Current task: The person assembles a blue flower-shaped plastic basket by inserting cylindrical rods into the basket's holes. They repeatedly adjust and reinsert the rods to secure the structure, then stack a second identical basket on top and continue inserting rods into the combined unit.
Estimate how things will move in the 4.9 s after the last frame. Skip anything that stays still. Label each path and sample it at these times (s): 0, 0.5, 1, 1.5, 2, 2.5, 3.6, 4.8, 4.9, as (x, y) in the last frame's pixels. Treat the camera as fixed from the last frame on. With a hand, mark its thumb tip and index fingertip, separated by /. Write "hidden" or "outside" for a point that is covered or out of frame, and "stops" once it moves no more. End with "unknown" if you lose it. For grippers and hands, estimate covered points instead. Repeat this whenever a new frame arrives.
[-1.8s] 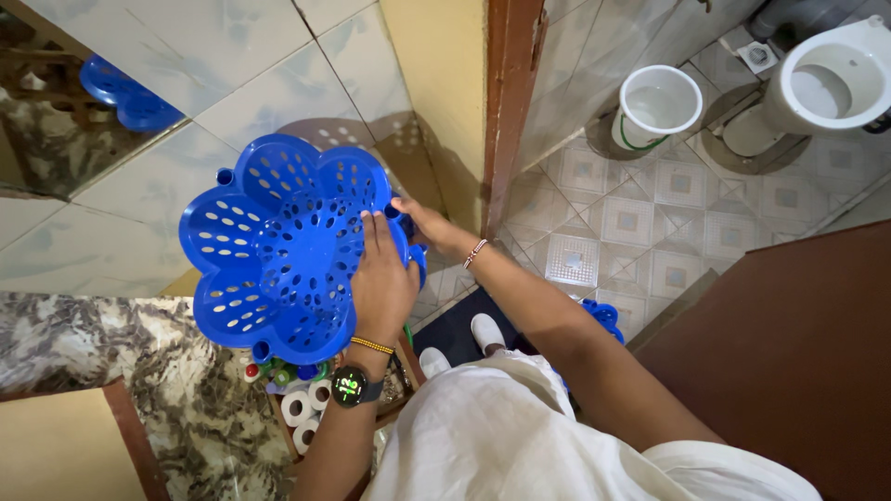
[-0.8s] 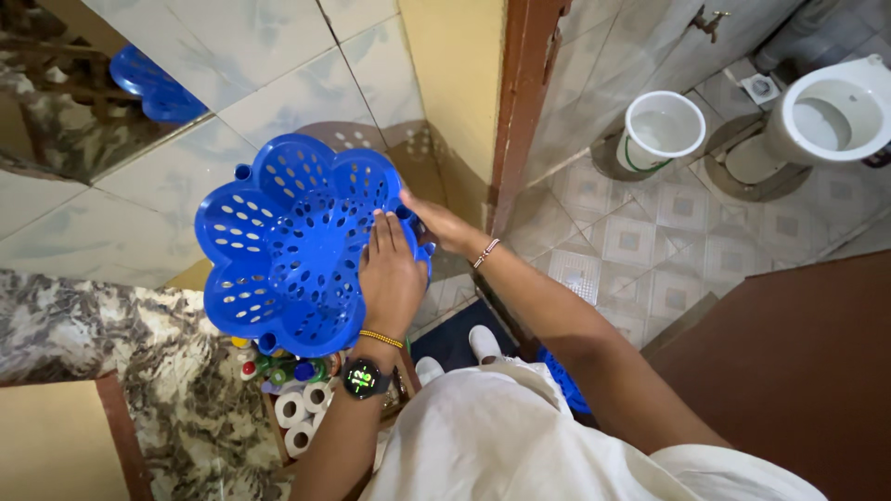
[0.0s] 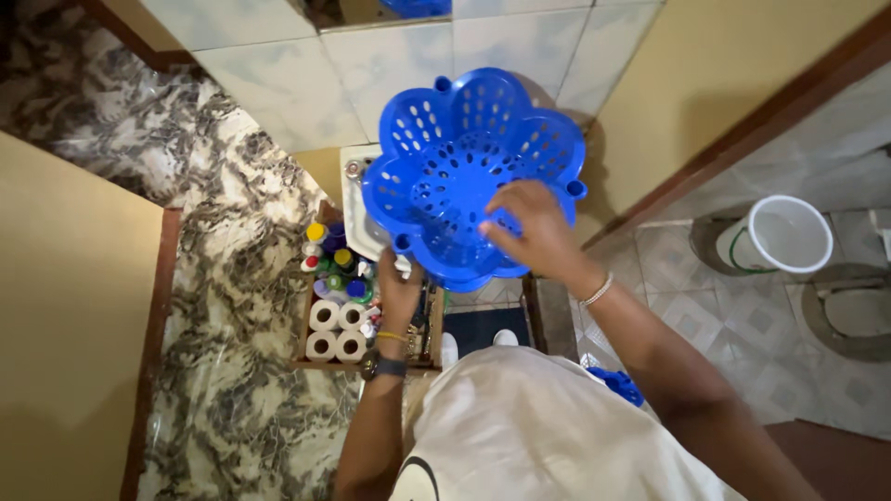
blue flower-shaped two-tier basket rack: (471, 184) (459, 207) (466, 235) (457, 215) (462, 230) (460, 188) (460, 199) (509, 194) (506, 195)
left hand: (419, 263)/(398, 243) (446, 254)/(442, 259) (483, 270)/(479, 254) (512, 314)/(506, 268) (536, 342)/(528, 305) (516, 325)/(524, 267) (549, 310)/(538, 245) (462, 328)/(470, 248) (457, 317)/(460, 233)
right hand: (483, 227)/(492, 208) (434, 287)/(417, 232) (444, 271)/(431, 208) (509, 255)/(478, 194) (513, 253)/(491, 201) (516, 283)/(507, 219) (526, 243)/(543, 221) (487, 333)/(507, 301) (487, 327)/(503, 294)

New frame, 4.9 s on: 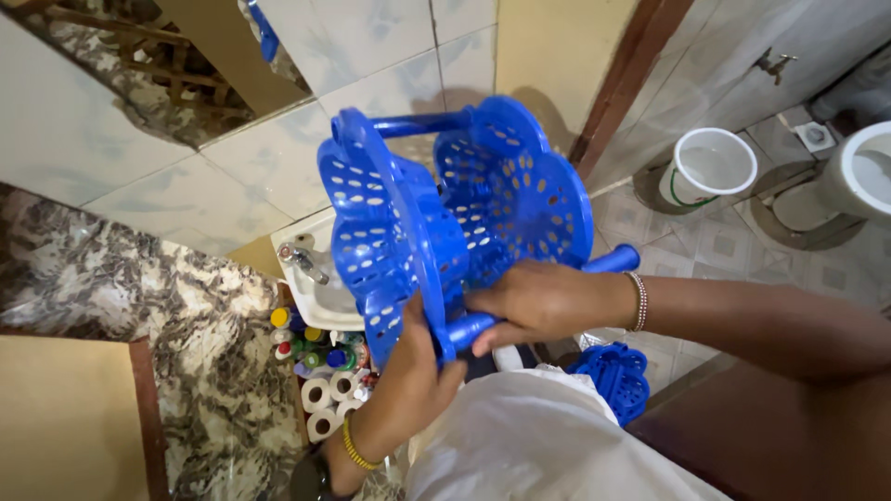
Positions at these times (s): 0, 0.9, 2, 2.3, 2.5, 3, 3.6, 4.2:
blue flower-shaped two-tier basket rack: (452, 230) (456, 241) (445, 232) (426, 230) (439, 218) (460, 237) (464, 240) (450, 223)
left hand: (455, 356)/(426, 279) (393, 341)/(357, 285) (400, 350)/(369, 285) (393, 350)/(360, 286) (392, 349)/(358, 286) (415, 345)/(370, 286) (376, 272)/(388, 251) (457, 340)/(423, 277)
right hand: (482, 355)/(488, 318) (595, 282)/(619, 226) (627, 310)/(601, 273) (619, 332)/(613, 319) (594, 340)/(596, 321) (585, 303)/(603, 250) (584, 282)/(585, 259) (544, 186)/(540, 138)

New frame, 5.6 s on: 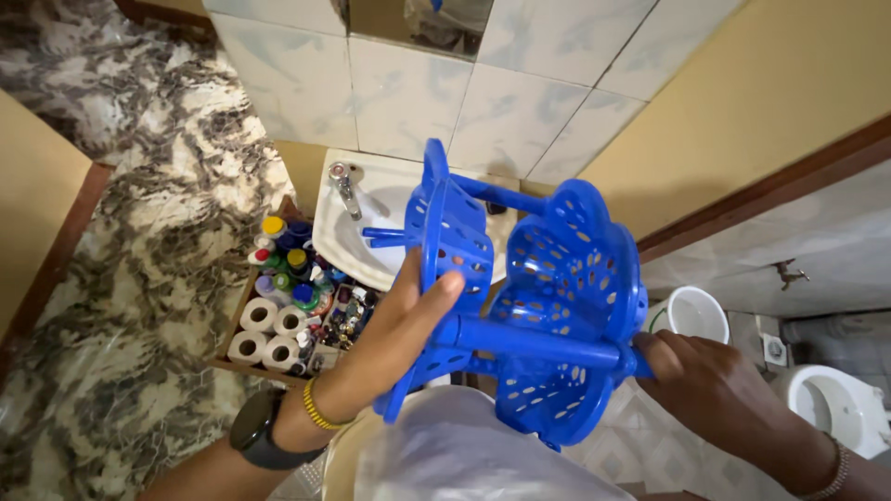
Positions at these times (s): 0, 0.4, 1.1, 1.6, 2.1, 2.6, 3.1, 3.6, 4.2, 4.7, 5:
blue flower-shaped two-tier basket rack: (512, 299) (526, 295) (520, 297) (524, 284) (521, 250) (507, 253) (507, 263) (534, 266) (523, 275) (538, 250) (550, 251)
left hand: (457, 278)/(458, 255) (461, 272)/(467, 248) (429, 250)/(436, 227) (467, 262)/(473, 239) (516, 325)/(484, 250) (423, 139)/(458, 169) (395, 243)/(432, 210) (435, 318)/(457, 227) (489, 247)/(480, 211) (486, 273)/(486, 242) (483, 287)/(486, 239)
right hand: (637, 378)/(642, 348) (627, 396)/(645, 344) (639, 367)/(663, 331) (625, 361)/(632, 340) (600, 368)/(608, 361) (587, 349)/(595, 345) (586, 382)/(605, 359) (658, 302)/(682, 271) (615, 364)/(641, 330) (611, 390)/(618, 347) (612, 393)/(616, 361)

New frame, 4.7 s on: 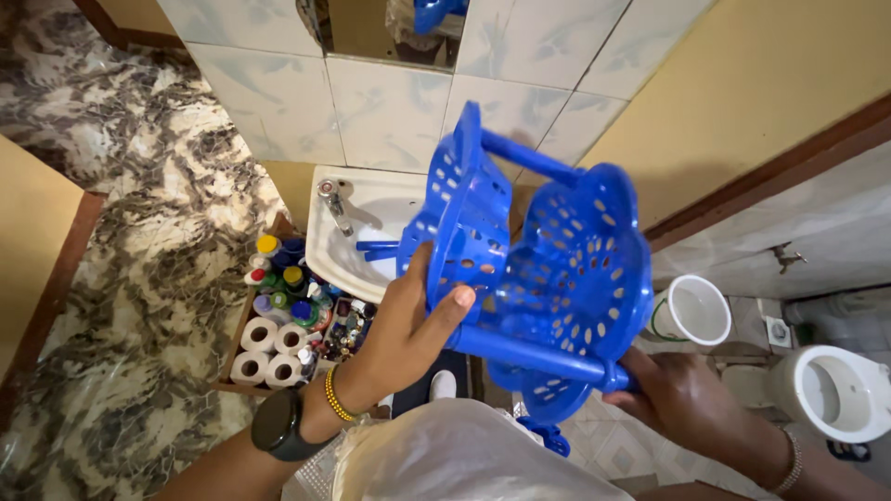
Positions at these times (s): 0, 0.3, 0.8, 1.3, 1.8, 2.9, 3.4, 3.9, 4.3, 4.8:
blue flower-shaped two-tier basket rack: (522, 264) (533, 265) (534, 273) (530, 279) (544, 239) (490, 185) (501, 229) (507, 216) (524, 230) (554, 269)
left hand: (468, 292)/(468, 261) (465, 306)/(467, 258) (423, 250)/(431, 224) (444, 339)/(434, 244) (444, 442)/(451, 273) (434, 265)/(439, 222) (494, 365)/(515, 340) (388, 288)/(365, 258) (376, 285)/(373, 272) (401, 262)/(411, 247)
right hand: (608, 399)/(612, 354) (610, 402)/(612, 369) (661, 399)/(659, 356) (613, 427)/(619, 381) (593, 433)/(593, 403) (584, 322)/(582, 287) (516, 305)/(501, 292) (517, 301)/(512, 291) (521, 315)/(516, 310) (547, 347)/(541, 340)

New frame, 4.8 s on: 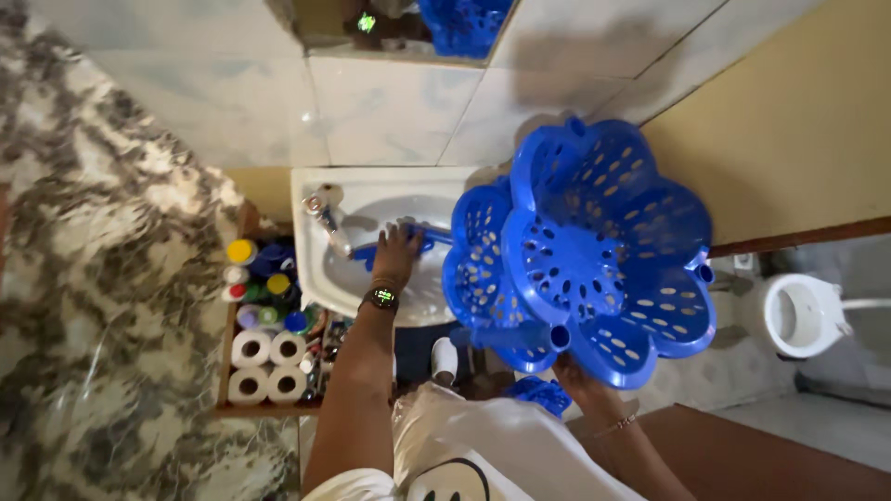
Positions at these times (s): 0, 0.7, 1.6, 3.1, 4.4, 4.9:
blue flower-shaped two-tier basket rack: (585, 253) (556, 276) (454, 225) (475, 216) (480, 231) (500, 241)
bunch of blue plastic rods: (401, 242) (421, 230) (328, 425) (556, 279) stops
left hand: (409, 248)/(418, 229) (417, 259)/(402, 244) (323, 389)/(300, 363) (451, 281)/(396, 246) (421, 286)/(410, 266) (413, 287)/(392, 266)
right hand: (581, 335)/(573, 328) (568, 325)/(559, 318) (476, 301)/(473, 305) (479, 301)/(474, 295) (493, 321)/(472, 324) (519, 359)/(503, 359)

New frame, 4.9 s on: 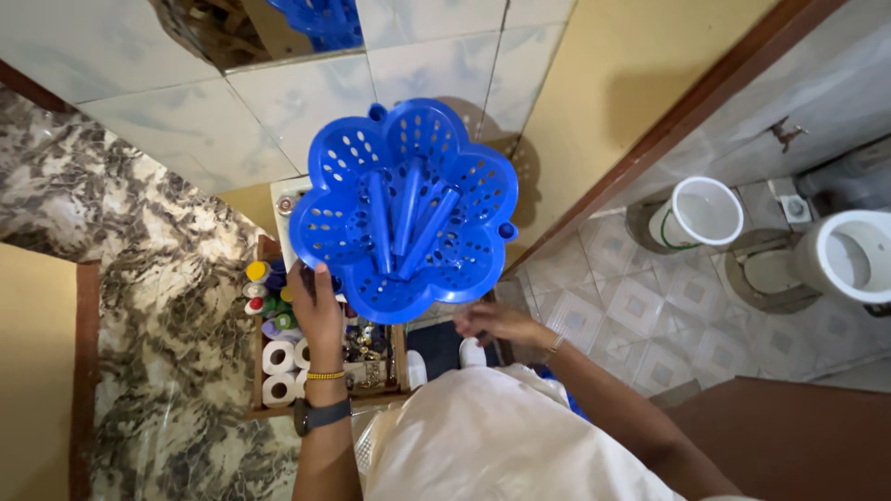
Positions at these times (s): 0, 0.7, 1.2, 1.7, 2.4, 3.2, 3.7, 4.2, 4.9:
blue flower-shaped two-tier basket rack: (404, 212) (390, 222) (397, 224) (404, 222) (412, 230) stops
blue plastic rod: (429, 232) (421, 238) (473, 214) (603, 208) (597, 246) (543, 240) stops
left hand: (321, 266)/(309, 253) (481, 313)/(456, 266) (482, 302)/(478, 270) (513, 311)/(491, 255) (505, 286)/(505, 243) stops
right hand: (468, 321)/(458, 324) (446, 220)/(429, 210) (509, 207)/(503, 181) (648, 187)/(643, 174) (617, 254)/(648, 221) (558, 240)/(572, 214) (547, 242)/(573, 222) (544, 248)/(551, 229) (544, 258)/(542, 230)

